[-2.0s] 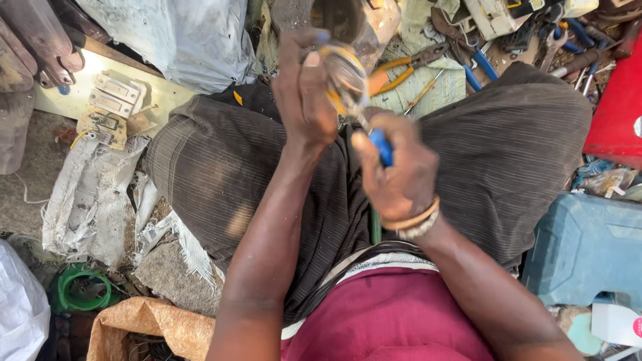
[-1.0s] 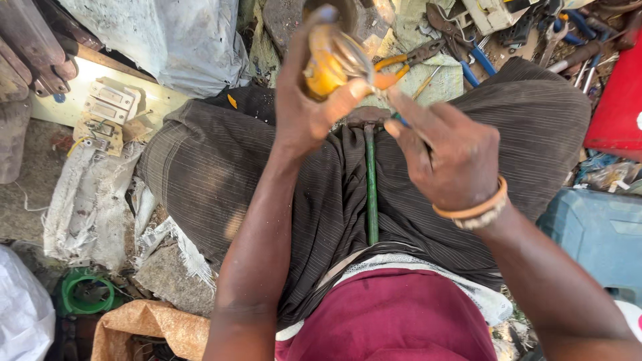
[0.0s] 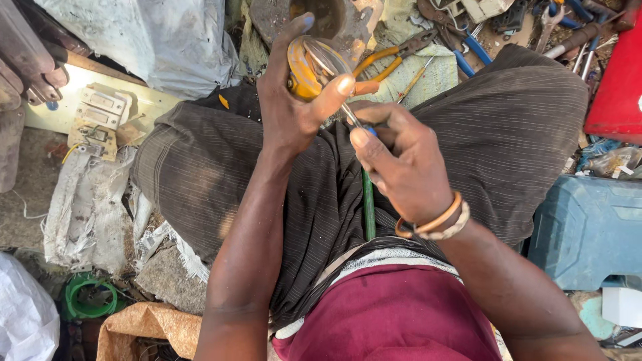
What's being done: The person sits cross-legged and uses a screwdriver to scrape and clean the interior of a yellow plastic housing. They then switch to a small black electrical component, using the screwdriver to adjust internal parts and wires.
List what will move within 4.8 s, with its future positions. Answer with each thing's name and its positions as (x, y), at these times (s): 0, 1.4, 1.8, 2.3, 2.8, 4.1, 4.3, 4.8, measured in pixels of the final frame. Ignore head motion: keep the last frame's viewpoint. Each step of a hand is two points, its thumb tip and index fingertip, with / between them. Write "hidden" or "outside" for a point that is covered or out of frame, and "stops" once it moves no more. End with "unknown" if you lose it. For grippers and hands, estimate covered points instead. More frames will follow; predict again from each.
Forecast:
yellow plastic housing: (312, 69) (330, 97) (265, 40) (287, 25) (257, 49) (432, 78) (436, 82) (360, 119)
blue-handled screwdriver: (365, 128) (385, 90) (425, 163) (448, 52) (420, 67) (439, 105) (443, 109) (383, 153)
round silver reflector disc: (325, 63) (357, 103) (382, 177) outside hidden hidden hidden hidden
short orange tube piece: (366, 87) hidden hidden hidden outside hidden hidden hidden
left hand: (348, 86)/(307, 25) (354, 130)/(340, 57) (311, 52)/(270, 15) (329, 28)/(275, 5) (220, 51)/(236, 22) (100, 305)/(106, 306) outside (365, 185)/(324, 137)
right hand: (358, 134)/(356, 118) (343, 111)/(350, 96) (386, 160)/(394, 158) (420, 2)/outside (389, 61)/(392, 39) (456, 57)/(429, 61) (462, 58)/(430, 60) (416, 86)/(367, 107)

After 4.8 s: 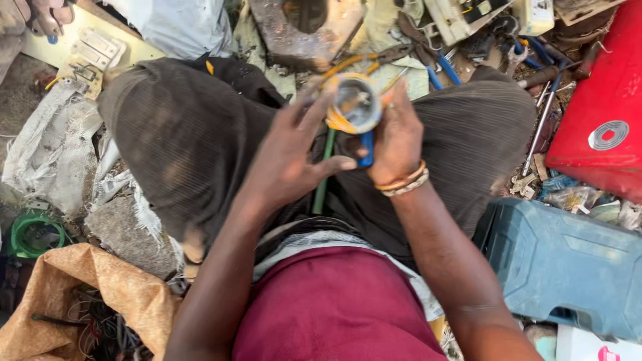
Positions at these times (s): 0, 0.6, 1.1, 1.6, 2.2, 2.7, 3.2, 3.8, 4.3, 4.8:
yellow plastic housing: (352, 103) (317, 57) (284, 31) (289, 38) (295, 34) (295, 33) (292, 35) (294, 38) (273, 25) (317, 49)
blue-handled screwdriver: (366, 148) (402, 110) (405, 52) stops
green-handled hammer: (323, 175) (323, 175) (346, 138) (351, 134) (320, 5) outside (331, 37) (329, 38) (385, 25) (371, 96)
short orange tube piece: hidden (356, 27) (311, 11) (310, 17) (311, 13) (310, 12) (307, 15) (309, 6) outside outside
left hand: (336, 157)/(312, 97) (316, 68)/(299, 41) (290, 34)/(269, 23) (299, 60)/(270, 33) (295, 59)/(275, 32) (295, 60)/(275, 30) (293, 57)/(274, 32) (289, 60)/(273, 34) (286, 51)/(258, 20) (311, 77)/(282, 25)
right hand: (408, 87)/(362, 94) (429, 74)/(423, 70) (329, 164)/(346, 138) (360, 133)/(362, 129) (328, 65)/(336, 47) (388, 23)/(393, 20) (343, 74)/(349, 83) (348, 70)/(353, 84) (378, 74)/(379, 96) (386, 56)/(350, 54)

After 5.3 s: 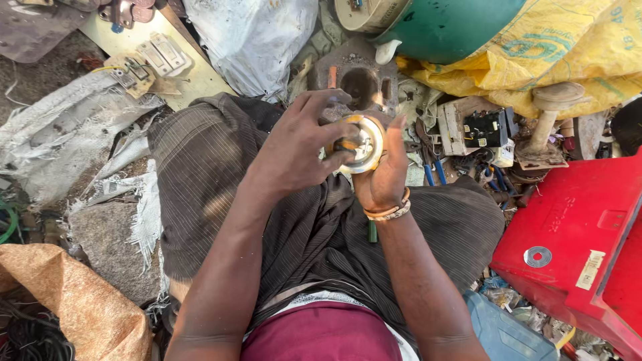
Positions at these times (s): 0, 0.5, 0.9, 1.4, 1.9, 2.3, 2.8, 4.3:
yellow plastic housing: (359, 142) (346, 149) (358, 159) (305, 64) hidden hidden hidden hidden
green-handled hammer: (372, 231) (372, 231) (372, 231) (372, 231) (372, 231) (372, 231) (372, 231) (429, 154)
left hand: (344, 157)/(348, 135) (329, 115)/(328, 118) (354, 122)/(349, 113) (131, 51)/(133, 45) (122, 55)/(137, 51) (288, 57)/(284, 55) (335, 76)/(319, 62) (357, 158)/(363, 153)
right hand: (406, 123)/(361, 116) (366, 126)/(343, 120) (382, 139)/(365, 131) (327, 16)/(312, 11) (309, 75)/(297, 68) (460, 179)/(447, 170) (438, 186)/(426, 177) (386, 202)/(387, 186)

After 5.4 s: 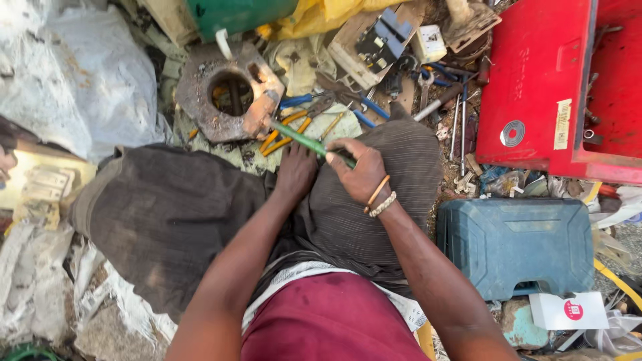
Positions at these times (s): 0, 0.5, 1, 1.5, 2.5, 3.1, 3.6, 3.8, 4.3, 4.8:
blue-handled screwdriver: (299, 100) (299, 100) (299, 100) (302, 102) (308, 106) (363, 111) (346, 152) (334, 159) (310, 143) (260, 151)
green-handled hammer: (296, 136) (297, 211) stops
black electrical component: (382, 40) (382, 40) (375, 33) (214, 125) (241, 121) (234, 120) (225, 124) (215, 122) (223, 133) (239, 135)
left hand: (311, 161)/(313, 143) (186, 183)/(178, 171) (153, 175)/(147, 172) (229, 139)/(190, 112) (263, 145)/(211, 102) (263, 142)/(205, 103) (228, 136)/(212, 112) (178, 137)/(230, 120) (184, 136)/(230, 115) (223, 164)/(233, 110)
right hand: (326, 156)/(327, 147) (370, 99)/(400, 56) (354, 55)/(400, 1) (281, 158)/(289, 109) (330, 117)/(320, 92) (366, 107)/(370, 102) (363, 143)/(360, 139) (353, 148)/(349, 144) (308, 123)/(313, 130) (247, 172)/(267, 110)

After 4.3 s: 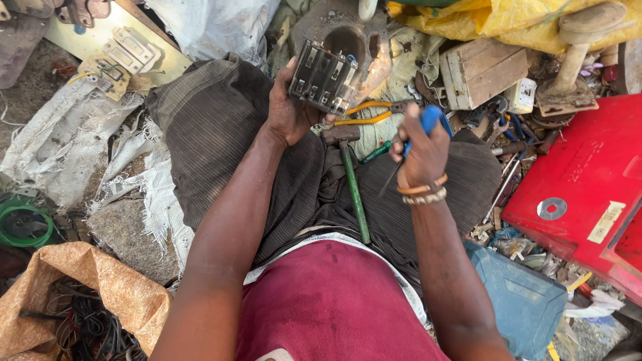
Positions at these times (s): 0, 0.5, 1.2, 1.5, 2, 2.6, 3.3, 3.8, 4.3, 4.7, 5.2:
blue-handled screwdriver: (421, 130) (381, 116) (399, 133) (391, 146) (370, 155) (379, 132) (400, 128) (394, 91) (401, 86) (408, 81) (397, 122)
black electrical component: (324, 77) (347, 88) (361, 102) (371, 107) (358, 111) (345, 120) (364, 110) (377, 76) (378, 96) (386, 96) (372, 105)
left hand: (289, 60)/(333, 64) (319, 107)/(341, 61) (333, 143)/(344, 58) (344, 140)/(349, 77) (342, 131)/(346, 74) (346, 158)/(343, 80) (355, 120)/(356, 79) (372, 85)/(370, 55) (378, 99)/(382, 67) (387, 100)/(382, 71) (364, 101)/(365, 75)
right hand: (411, 110)/(406, 118) (339, 127)/(383, 79) (384, 131)/(382, 101) (413, 120)/(377, 113) (402, 119)/(361, 118) (347, 165)/(378, 89) (362, 150)/(393, 84) (380, 101)/(392, 71) (383, 108)/(382, 87) (407, 112)/(400, 92) (411, 116)/(398, 92)

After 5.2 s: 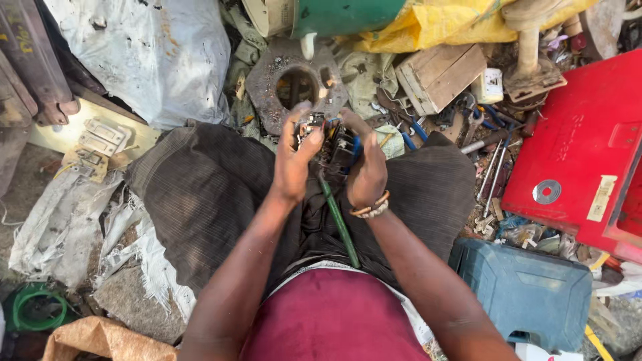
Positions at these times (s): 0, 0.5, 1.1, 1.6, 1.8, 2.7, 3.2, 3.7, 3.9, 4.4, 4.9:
blue-handled screwdriver: (356, 146) (381, 140) (341, 105) (329, 98) (334, 97) (339, 97) (338, 97) (334, 92) (335, 96) (334, 97) (323, 109)
black electrical component: (326, 138) (307, 112) (303, 115) (302, 117) (304, 116) (305, 117) (303, 118) (303, 117) (304, 119) (304, 116) (305, 125)
left hand: (318, 136)/(317, 110) (310, 146)/(297, 86) (320, 150)/(308, 95) (319, 154)/(311, 100) (319, 154)/(311, 100) (321, 154)/(313, 100) (320, 154)/(312, 100) (318, 156)/(311, 98) (318, 156)/(312, 99) (317, 156)/(311, 98) (313, 159)/(306, 96)
right hand: (368, 137)/(352, 118) (394, 125)/(393, 121) (338, 110)/(339, 99) (323, 102)/(335, 92) (324, 102)/(341, 93) (328, 101)/(345, 95) (322, 100)/(343, 95) (322, 99)/(349, 95) (323, 100)/(350, 97) (322, 102)/(351, 101) (328, 116)/(346, 107)

